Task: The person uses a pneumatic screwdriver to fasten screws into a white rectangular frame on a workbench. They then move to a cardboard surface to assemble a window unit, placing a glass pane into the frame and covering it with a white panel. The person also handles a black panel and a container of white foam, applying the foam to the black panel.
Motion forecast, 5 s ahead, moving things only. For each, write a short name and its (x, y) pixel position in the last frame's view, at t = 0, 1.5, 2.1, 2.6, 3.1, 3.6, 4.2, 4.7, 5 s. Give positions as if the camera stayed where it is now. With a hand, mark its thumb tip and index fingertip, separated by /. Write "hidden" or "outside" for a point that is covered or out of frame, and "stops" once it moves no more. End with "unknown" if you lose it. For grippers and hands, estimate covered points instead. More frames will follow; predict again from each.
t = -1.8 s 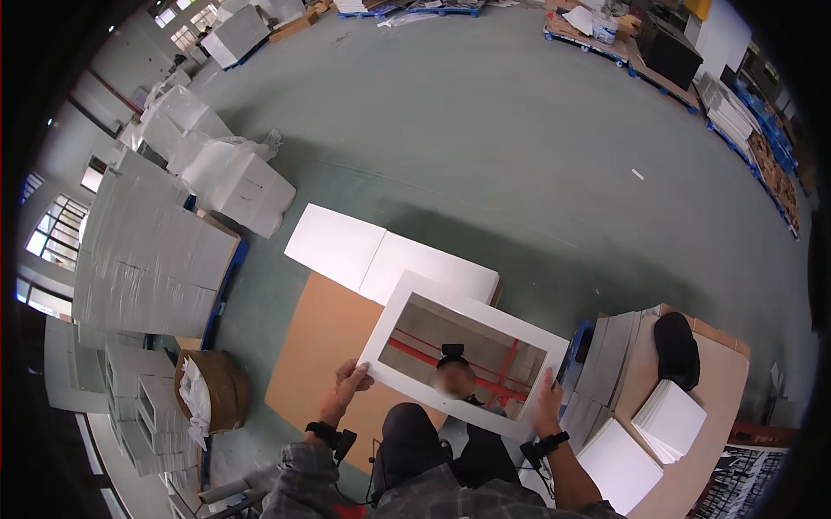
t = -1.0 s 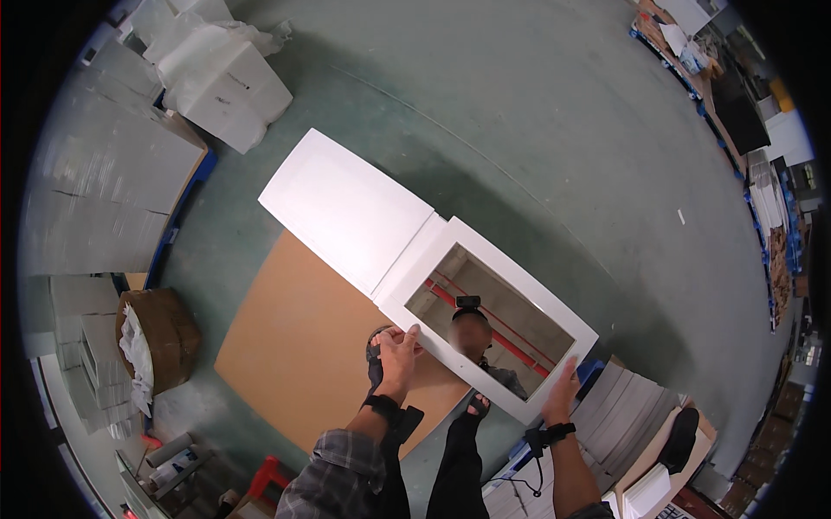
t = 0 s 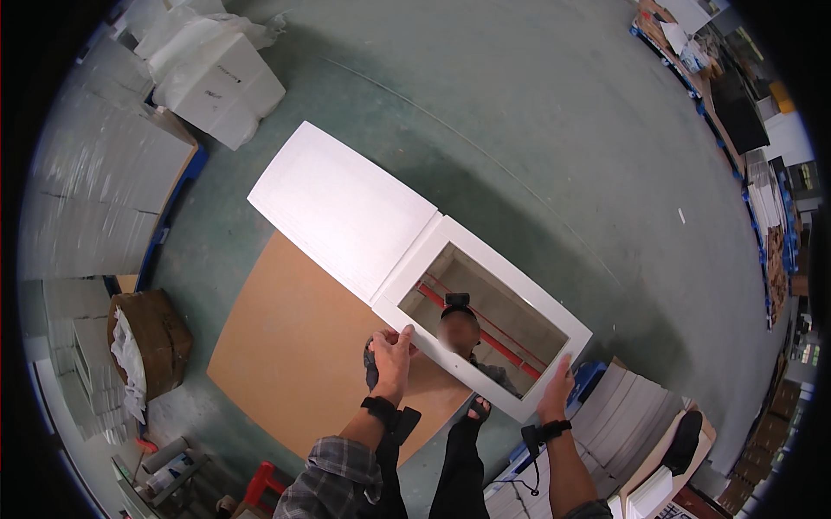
white-framed mirror: (483, 319) (466, 316) (468, 322) (469, 312) (490, 309) (493, 314) (489, 315) (493, 315) (487, 317)
left hand: (408, 326)/(398, 331) (428, 337)/(413, 324) (437, 340)/(430, 335) (435, 331)/(429, 336) (427, 269)/(408, 251) (425, 260)/(407, 248) (413, 261)/(401, 248) (419, 271)/(396, 254) (436, 366)/(442, 384)
right hand: (568, 356)/(552, 358) (500, 281)/(511, 262) (471, 263)/(489, 245) (481, 260)/(490, 244) (576, 355)/(569, 359) (549, 362)/(535, 362) (550, 356)/(539, 350) (554, 356)/(552, 357) (562, 312)/(551, 317)

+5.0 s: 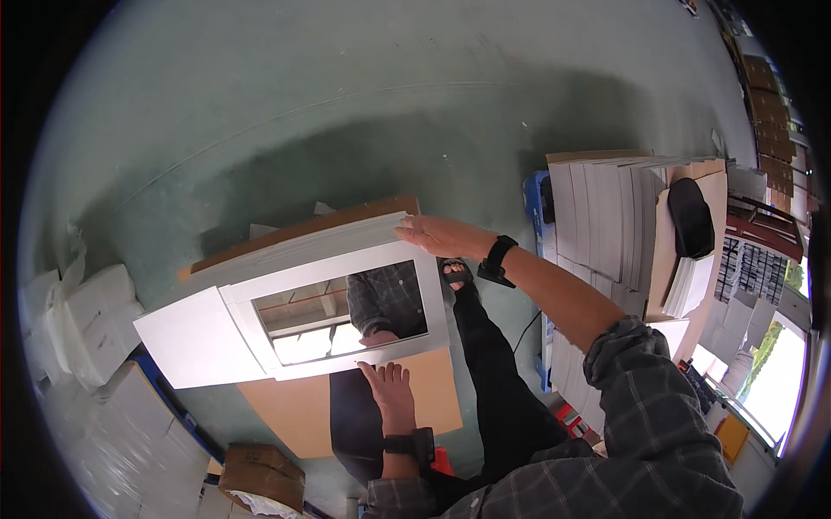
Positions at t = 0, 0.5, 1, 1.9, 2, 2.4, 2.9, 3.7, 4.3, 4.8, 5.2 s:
small white sheet: (695, 285) (695, 285) (695, 285) (695, 285) (695, 284) (684, 279) (696, 292) (535, 280) (364, 323) (346, 306) (341, 301)
left hand: (359, 365)/(384, 364) (356, 348)/(372, 334) (357, 372)/(381, 363) (689, 296)/(698, 273) (690, 290)/(699, 266) (677, 276)/(681, 265) (699, 290)/(701, 288) (564, 370)/(565, 363) (373, 338)/(346, 317) (358, 327)/(333, 303) (349, 325)/(322, 302)
right hand: (402, 234)/(409, 230) (389, 247)/(395, 235) (474, 241)/(476, 232) (681, 318)/(668, 323) (680, 315)/(668, 321) (677, 308)/(668, 312) (679, 312)/(670, 318) (588, 356)/(578, 350) (431, 320)/(441, 319) (462, 324)/(465, 309) (530, 365)/(528, 356)

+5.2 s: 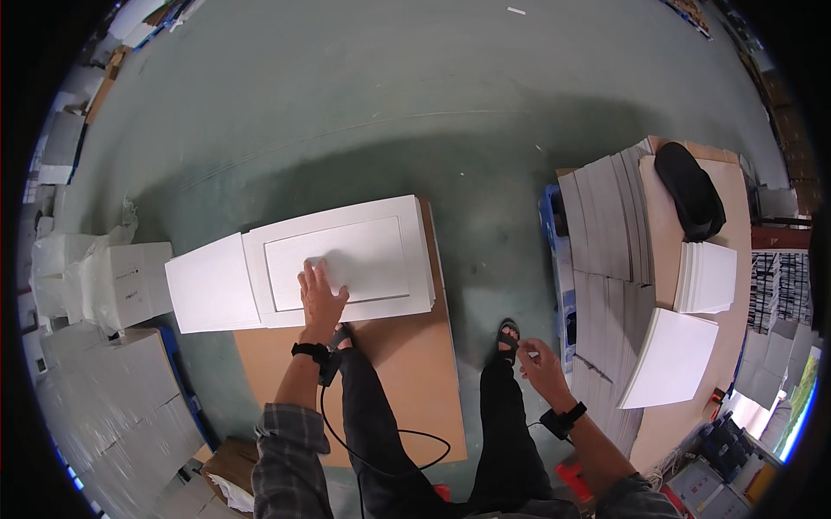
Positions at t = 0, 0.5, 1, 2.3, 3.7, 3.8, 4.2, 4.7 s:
large white sheet: (671, 359) (671, 359) (678, 365) (489, 305) (336, 265) (336, 265) (337, 264) (327, 268)
left hand: (342, 289)/(321, 260) (577, 347)/(588, 312) (653, 330)/(662, 309) (387, 338)/(386, 330) (267, 280)/(258, 267) (267, 279)/(258, 267) (269, 278)/(258, 268) (334, 408)/(329, 396)
right hand: (520, 351)/(521, 345) (619, 401)/(618, 399) (648, 411)/(638, 406) (604, 335)/(608, 313) (425, 309)/(441, 287) (426, 307)/(441, 283) (426, 306)/(442, 285) (475, 341)/(481, 327)

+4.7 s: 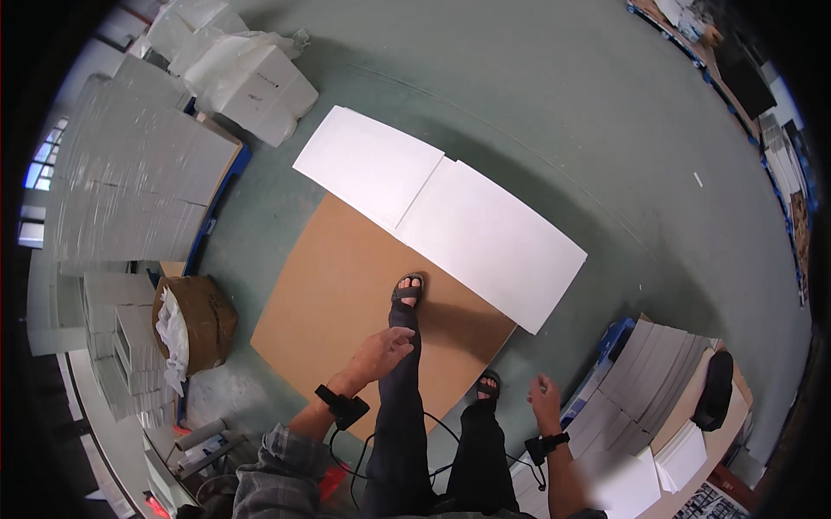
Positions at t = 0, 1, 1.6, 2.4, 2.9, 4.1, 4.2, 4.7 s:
left hand: (409, 347)/(409, 333) outside outside outside outside outside outside outside
right hand: (533, 380)/(538, 374) (447, 483)/(457, 471) (344, 517)/(347, 512) outside outside outside outside outside

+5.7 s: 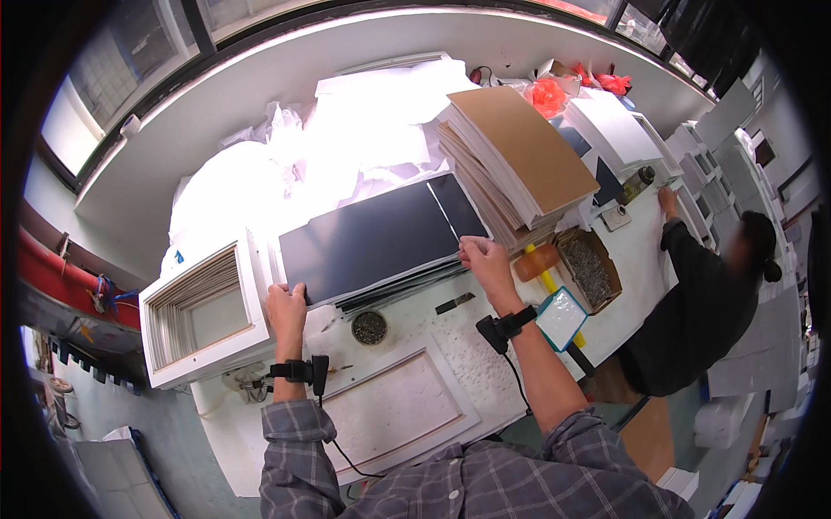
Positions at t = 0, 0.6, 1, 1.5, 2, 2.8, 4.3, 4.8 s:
black glossy panel: (369, 243) (374, 229) (344, 232) (403, 407) (386, 411) stops
thin white paper sheet: hidden (361, 264) (361, 264) (361, 264) (361, 264) (361, 264) (367, 221) (363, 170)
left hand: (301, 284)/(285, 289) (283, 254)/(286, 253) (242, 287)/(249, 273) (326, 445)/(325, 437) (317, 448)/(303, 437) (316, 447)/(302, 437) (393, 255)/(376, 228) (330, 210)/(320, 189)
right hand: (466, 239)/(461, 241) (471, 241)/(465, 239) (486, 221)/(468, 224) (474, 365)/(466, 361) (440, 370)/(435, 369) (436, 370)/(452, 374) (458, 391)/(466, 395) (499, 410)/(502, 410)

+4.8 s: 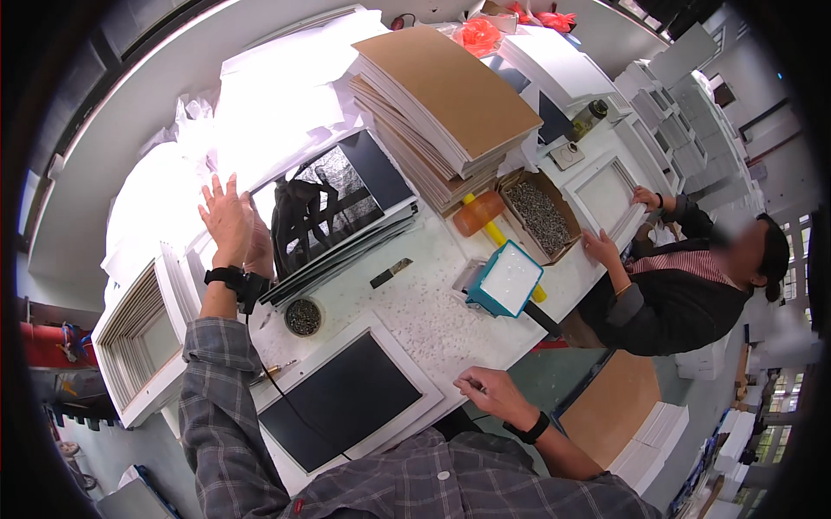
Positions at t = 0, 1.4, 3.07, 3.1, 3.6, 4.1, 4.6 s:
teal glue roller with white contents: (505, 279) (514, 273) (351, 362) (346, 364) (268, 416) (306, 376) (426, 355)
left hand: (244, 196)/(230, 176) (484, 307)/(455, 280) (304, 459)/(284, 459) stops
right hand: (459, 386)/(463, 385) (535, 307)/(538, 298) (397, 355)/(391, 344) (392, 357)/(385, 346) (307, 404)/(304, 392) (352, 369)/(347, 363) (467, 348)/(465, 340)

